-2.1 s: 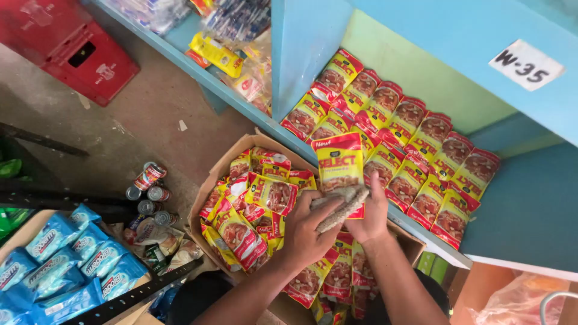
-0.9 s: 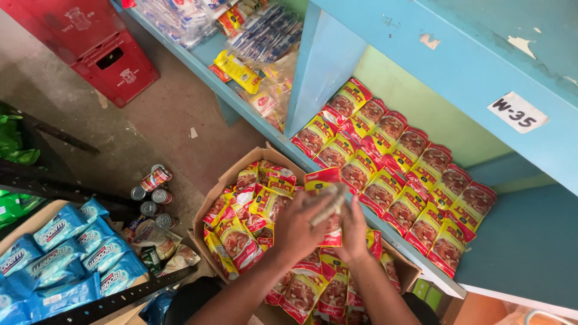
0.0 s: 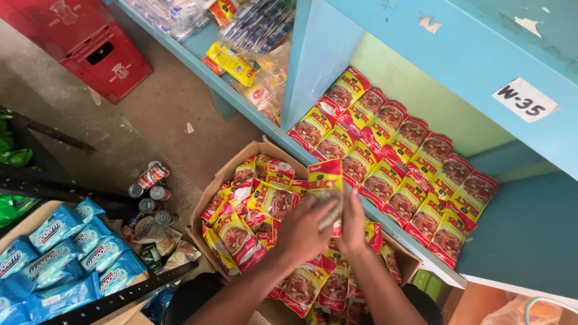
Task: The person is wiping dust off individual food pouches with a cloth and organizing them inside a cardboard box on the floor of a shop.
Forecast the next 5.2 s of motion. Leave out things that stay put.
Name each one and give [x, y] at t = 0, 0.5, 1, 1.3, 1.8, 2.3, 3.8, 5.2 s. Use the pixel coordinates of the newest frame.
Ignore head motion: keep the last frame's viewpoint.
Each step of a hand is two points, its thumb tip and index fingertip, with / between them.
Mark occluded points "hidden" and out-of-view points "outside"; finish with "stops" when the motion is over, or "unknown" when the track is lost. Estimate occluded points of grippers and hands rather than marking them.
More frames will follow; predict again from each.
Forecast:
yellow and red Select sauce pouch: [328, 196] [312, 206] [349, 191] [338, 195] [365, 184] [328, 203] [342, 200] [329, 206]
grey-beige wiping cloth: [329, 210] [311, 191] [315, 201] [311, 202] [332, 222] [296, 184] [316, 193] [326, 202]
left hand: [328, 223]/[337, 200] [312, 201]/[315, 180] [322, 209]/[321, 187] [315, 203]/[316, 181] [335, 231]/[339, 209] [300, 188]/[297, 170] [318, 204]/[319, 182] [323, 210]/[332, 192]
right hand: [354, 184]/[333, 172] [334, 196]/[324, 189] [370, 184]/[349, 179] [356, 207]/[340, 187] [379, 200]/[366, 175] [340, 214]/[323, 196] [362, 207]/[343, 194] [346, 215]/[335, 195]

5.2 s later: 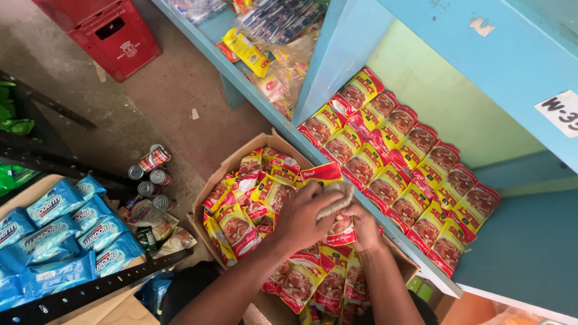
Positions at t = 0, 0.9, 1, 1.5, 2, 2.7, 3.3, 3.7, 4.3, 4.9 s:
yellow and red Select sauce pouch: [331, 204] [333, 218] [336, 214] [333, 213] [338, 212] [325, 229] [328, 225] [328, 224] [346, 206] [342, 213]
grey-beige wiping cloth: [335, 200] [331, 193] [321, 184] [332, 198] [317, 184] [337, 200] [334, 196] [328, 191] stops
left hand: [332, 208]/[342, 190] [330, 207]/[339, 186] [321, 195]/[326, 176] [329, 209]/[340, 189] [318, 195]/[323, 176] [328, 210]/[346, 197] [326, 208]/[340, 192] [322, 202]/[335, 187] stops
right hand: [348, 214]/[338, 193] [336, 214]/[330, 203] [344, 208]/[330, 202] [345, 216]/[341, 203] [351, 214]/[342, 200] [332, 233]/[318, 209] [332, 233]/[322, 211] [340, 231]/[335, 214] [360, 208]/[349, 195] [352, 211]/[341, 196]

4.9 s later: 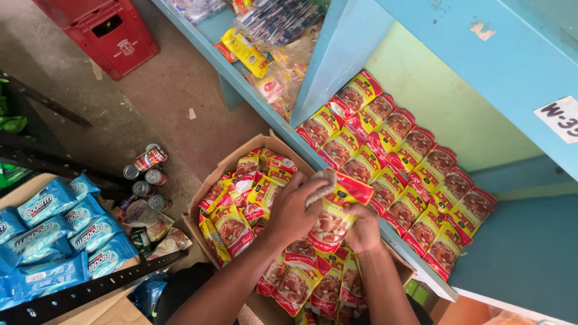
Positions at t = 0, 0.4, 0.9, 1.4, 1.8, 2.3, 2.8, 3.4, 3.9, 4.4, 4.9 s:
yellow and red Select sauce pouch: [337, 212] [317, 230] [320, 230] [317, 224] [317, 227] [327, 213] [334, 212] [350, 204] [353, 201] [356, 186] [334, 201]
grey-beige wiping cloth: [322, 187] [332, 201] [334, 204] [324, 188] [328, 193] [302, 168] [305, 171] [304, 201] [301, 235] [307, 200] [306, 178]
left hand: [318, 200]/[327, 183] [323, 209]/[343, 200] [325, 212]/[342, 201] [316, 202]/[330, 188] [321, 205]/[335, 191] [300, 178]/[306, 159] [304, 183]/[311, 164] [315, 193]/[316, 180] [328, 200]/[331, 215] [314, 182]/[312, 174] [310, 184]/[308, 172]
right hand: [347, 211]/[336, 195] [331, 222]/[321, 208] [333, 225]/[321, 210] [332, 225]/[324, 210] [326, 227]/[316, 213] [336, 218]/[330, 200] [345, 215]/[335, 193] [363, 204]/[350, 185] [372, 198]/[364, 179] [356, 196]/[353, 187] [331, 211]/[330, 195]

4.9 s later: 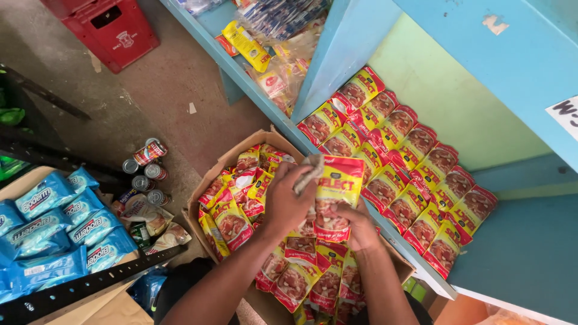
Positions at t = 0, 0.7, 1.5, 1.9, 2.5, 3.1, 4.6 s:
yellow and red Select sauce pouch: [336, 199] [325, 208] [324, 207] [335, 205] [350, 196] [325, 171] [327, 186]
grey-beige wiping cloth: [309, 175] [319, 181] [316, 177] [297, 176] [308, 221] [309, 218] [309, 189]
left hand: [313, 182]/[311, 169] [319, 195]/[324, 180] [311, 188]/[319, 174] [303, 167]/[300, 152] [329, 195]/[328, 191] [309, 178]/[322, 184] [305, 190]/[315, 173]
right hand: [332, 209]/[332, 192] [325, 223]/[321, 190] [326, 223]/[321, 190] [344, 218]/[338, 191] [364, 207]/[354, 193] [350, 193]/[335, 179] [333, 208]/[336, 177]

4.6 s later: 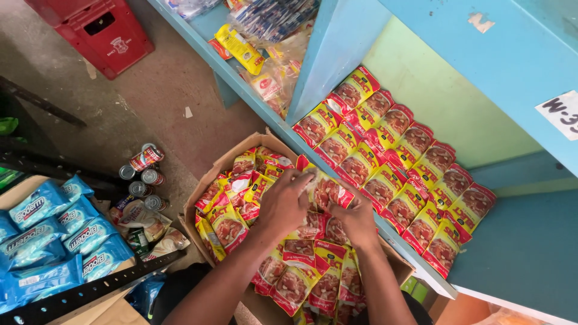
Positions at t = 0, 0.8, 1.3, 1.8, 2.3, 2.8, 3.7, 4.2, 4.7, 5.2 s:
yellow and red Select sauce pouch: [323, 188] [328, 198] [328, 197] [329, 196] [337, 183] [334, 188] [324, 198] [332, 192] stops
grey-beige wiping cloth: [305, 191] [325, 203] [319, 201] [319, 202] [297, 172] [298, 202] [306, 178] [341, 219] [336, 209] [312, 183]
left hand: [301, 192]/[311, 175] [320, 209]/[334, 191] [317, 206]/[327, 191] [318, 206]/[326, 190] [298, 177]/[296, 155] [298, 170]/[296, 158] [312, 184]/[309, 165] [340, 228]/[351, 216] [336, 221]/[346, 204] [313, 191]/[316, 175]
right hand: [330, 209]/[332, 177] [333, 212]/[326, 185] [333, 211]/[326, 185] [336, 211]/[327, 183] [352, 203]/[355, 184] [382, 180]/[349, 165] [353, 181]/[324, 181] [364, 185]/[336, 183] [356, 190]/[332, 187] [364, 188]/[335, 177]

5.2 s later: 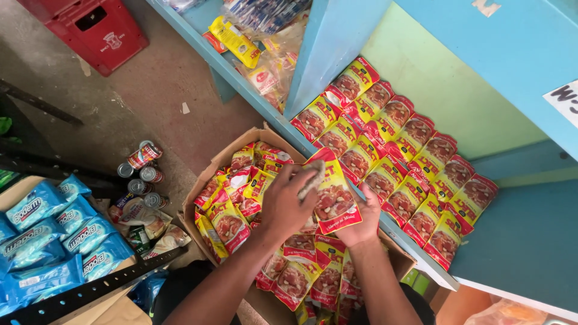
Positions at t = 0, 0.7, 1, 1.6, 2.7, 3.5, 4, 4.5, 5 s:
yellow and red Select sauce pouch: [331, 191] [329, 191] [333, 188] [357, 182] [363, 176] [359, 182] [331, 200] [365, 181] [367, 179]
grey-beige wiping cloth: [312, 181] [331, 203] [331, 200] [327, 218] [322, 195] [320, 200] [300, 183] [323, 205] [323, 205]
left hand: [312, 189]/[315, 172] [329, 214]/[337, 197] [330, 213]/[338, 196] [333, 200]/[332, 182] [323, 201]/[329, 189] [321, 208]/[327, 194] [302, 182]/[302, 165] [322, 214]/[330, 199] [321, 211]/[329, 197]
right hand: [364, 185]/[335, 173] [356, 189]/[338, 176] [361, 191]/[340, 178] [381, 200]/[365, 169] [362, 187]/[347, 165] [362, 187]/[351, 177] [337, 212]/[327, 190] [365, 186]/[358, 181] [371, 185]/[360, 167]

